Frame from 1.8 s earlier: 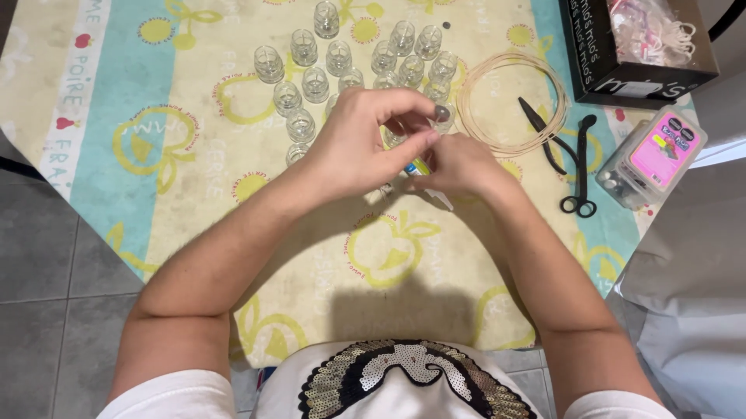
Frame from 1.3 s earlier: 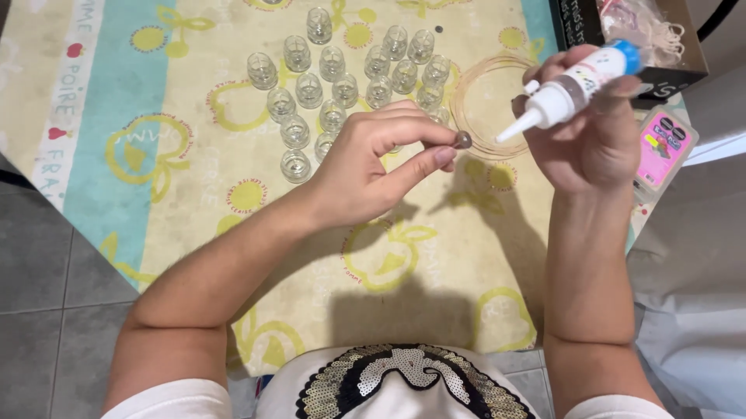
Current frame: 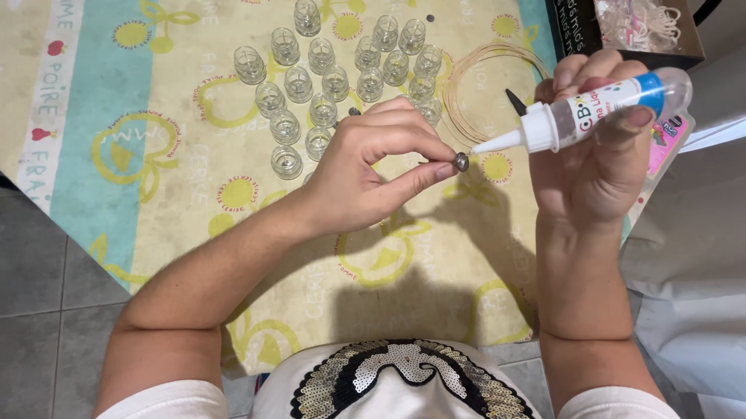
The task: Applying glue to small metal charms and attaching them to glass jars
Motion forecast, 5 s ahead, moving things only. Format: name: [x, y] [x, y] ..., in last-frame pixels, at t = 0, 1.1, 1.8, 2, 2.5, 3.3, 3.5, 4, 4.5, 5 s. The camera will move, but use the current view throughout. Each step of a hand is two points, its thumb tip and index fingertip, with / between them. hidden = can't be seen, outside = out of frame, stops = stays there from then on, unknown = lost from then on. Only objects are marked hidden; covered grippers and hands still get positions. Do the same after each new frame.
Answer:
glue bottle with white nozzle: [594, 112] [590, 121] [595, 139] [600, 154] [612, 119] [574, 138] [607, 120] [444, 174] [426, 181] [426, 181]
short wick with round metal tab: [460, 162] [456, 159] [457, 158] [453, 153] [455, 156] [450, 147] [448, 145] [423, 97] [407, 87] [427, 103]
left hand: [454, 170]/[457, 162] [451, 165]/[450, 158] [454, 167]/[450, 159] [452, 160]/[446, 155] [453, 163]/[448, 158] [446, 155]/[445, 147] [445, 153]/[441, 146] [422, 119]/[425, 105] [416, 108]/[417, 103] [431, 132]/[429, 104]
right hand: [638, 116]/[596, 100] [635, 127]/[593, 107] [607, 184]/[611, 112] [620, 198]/[610, 123] [622, 160]/[632, 85] [589, 178]/[590, 104] [636, 150]/[622, 82] [421, 171]/[436, 134] [429, 132]/[420, 133] [441, 136]/[438, 130]

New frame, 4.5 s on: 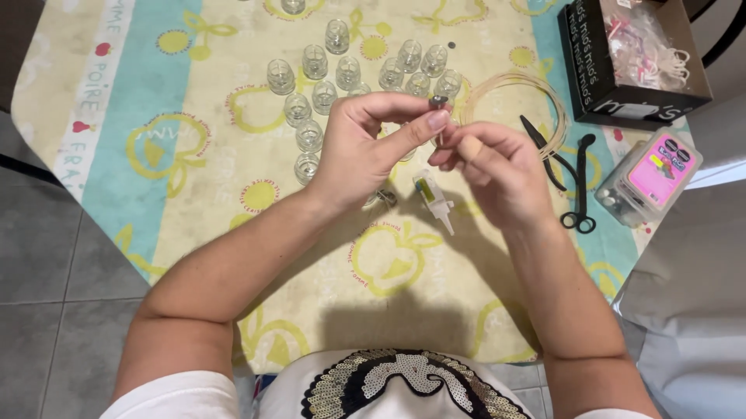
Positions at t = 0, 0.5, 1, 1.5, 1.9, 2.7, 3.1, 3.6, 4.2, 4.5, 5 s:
short wick with round metal tab: [438, 102] [453, 119] [506, 99] [495, 117] [456, 170] [435, 192] [433, 193] [435, 195] [433, 194] hidden hidden
small clear glass jar: [294, 5] [294, 5] [294, 5] [317, 22] [426, 152] [434, 183] [433, 184] [435, 187] [433, 185] [328, 85] [274, 127]
left hand: [445, 122]/[446, 118] [457, 145]/[456, 120] [311, 4]/outside outside [432, 172]/[430, 122] [437, 199]/[440, 156] [437, 198]/[440, 157] [436, 198]/[441, 158] [441, 201]/[436, 154] [347, 110]/[327, 63] [288, 147]/[269, 116]
right hand: [451, 147]/[442, 147] [463, 150]/[460, 145] [552, 106]/[565, 110] [540, 117]/[551, 123] [502, 179]/[507, 182] [458, 200]/[457, 202] [452, 205]/[452, 204] [457, 204]/[452, 205] [450, 206]/[456, 188] [534, 164]/[541, 147] [476, 153]/[484, 150]

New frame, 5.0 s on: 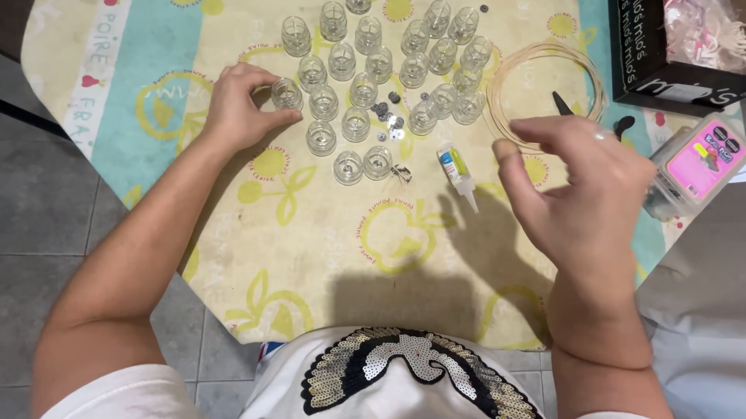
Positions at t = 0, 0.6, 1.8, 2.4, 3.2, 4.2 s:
glue bottle with white nozzle: [457, 175] [457, 175] [457, 175] [458, 174] [671, 106] [692, 141]
short wick with round metal tab: [402, 173] [404, 173] [453, 129] [478, 98] [518, 156] [518, 162]
left hand: [301, 117]/[282, 83] [432, 53]/[433, 11] [451, 137]/[450, 144] [472, 111]/[478, 100] [501, 164]/[511, 156] [502, 161]/[510, 154]
right hand: [503, 137]/[512, 134] [417, 166]/[402, 167] [457, 120]/[456, 116] [444, 191]/[455, 156] [728, 114]/[656, 87] [724, 177]/[694, 131]

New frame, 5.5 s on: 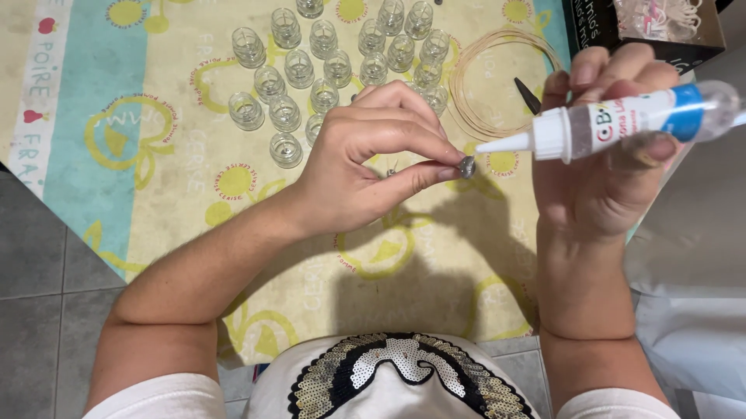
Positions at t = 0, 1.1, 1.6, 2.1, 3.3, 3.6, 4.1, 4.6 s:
glue bottle with white nozzle: [615, 123] [605, 206] [623, 185] [589, 114] [602, 150] [589, 234] [604, 188] [586, 176]
short wick with round metal tab: [467, 166] [466, 162] [469, 170] [457, 154] [442, 137] [435, 125] [445, 140] [450, 142]
left hand: [457, 172]/[459, 159] [456, 165]/[456, 155] [458, 169]/[457, 162] [453, 163]/[449, 152] [442, 143]/[430, 129] [433, 125]/[424, 119] [435, 130]/[433, 133] [439, 134]/[436, 135]
right hand: [665, 147]/[619, 111] [573, 246]/[618, 176] [595, 226]/[653, 152] [631, 144]/[605, 76] [585, 186]/[643, 120] [550, 274]/[616, 205] [524, 240]/[631, 162] [508, 203]/[612, 175]

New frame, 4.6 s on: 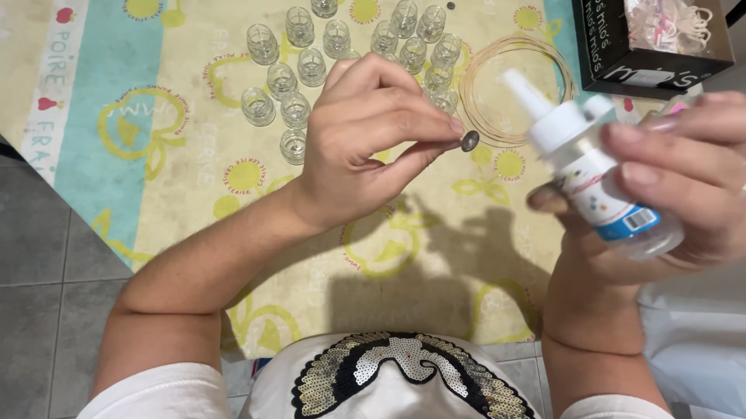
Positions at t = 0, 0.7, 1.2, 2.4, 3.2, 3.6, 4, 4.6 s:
glue bottle with white nozzle: [600, 180] [441, 174] hidden [447, 179] stops
short wick with round metal tab: [470, 141] [436, 78] [443, 80] [487, 92] [535, 61] [483, 71] [429, 163] [419, 164]
small clear glass jar: hidden hidden hidden hidden outside outside [419, 152] [419, 157]
left hand: [459, 133]/[456, 134] [438, 106]/[437, 90] [444, 109]/[445, 99] [465, 158]/[468, 85] outside outside [426, 174]/[418, 122] [422, 175]/[422, 130]
right hand: [525, 204]/[631, 179] [417, 178]/[438, 138] [442, 140]/[431, 130] [491, 138]/[489, 136] [563, 87]/[573, 85] [530, 88]/[540, 85] [459, 176]/[467, 182] [436, 173]/[440, 176]

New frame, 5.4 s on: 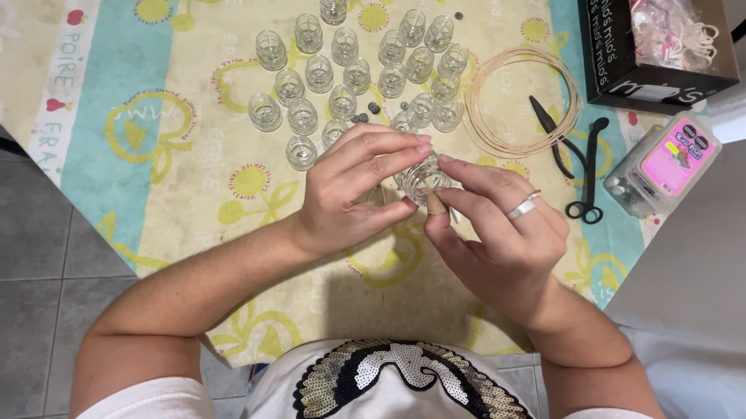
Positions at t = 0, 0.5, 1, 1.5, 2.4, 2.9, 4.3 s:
short wick with round metal tab: [422, 185] [419, 184] [420, 184] [417, 172] [506, 134] [504, 151] hidden
small clear glass jar: [422, 178] [421, 178] [421, 179] [419, 170] [509, 132] [508, 147] [365, 176]
left hand: [423, 191]/[426, 153] [423, 193]/[424, 151] [422, 193]/[425, 152] [431, 193]/[419, 138] [456, 166]/[506, 78] [491, 193]/[509, 103] [387, 61]/[390, 50]
right hand: [434, 194]/[440, 194] [434, 194]/[437, 189] [440, 194]/[437, 188] [464, 176]/[467, 159] [478, 169]/[550, 121] [487, 181]/[570, 142] [360, 197]/[356, 155]

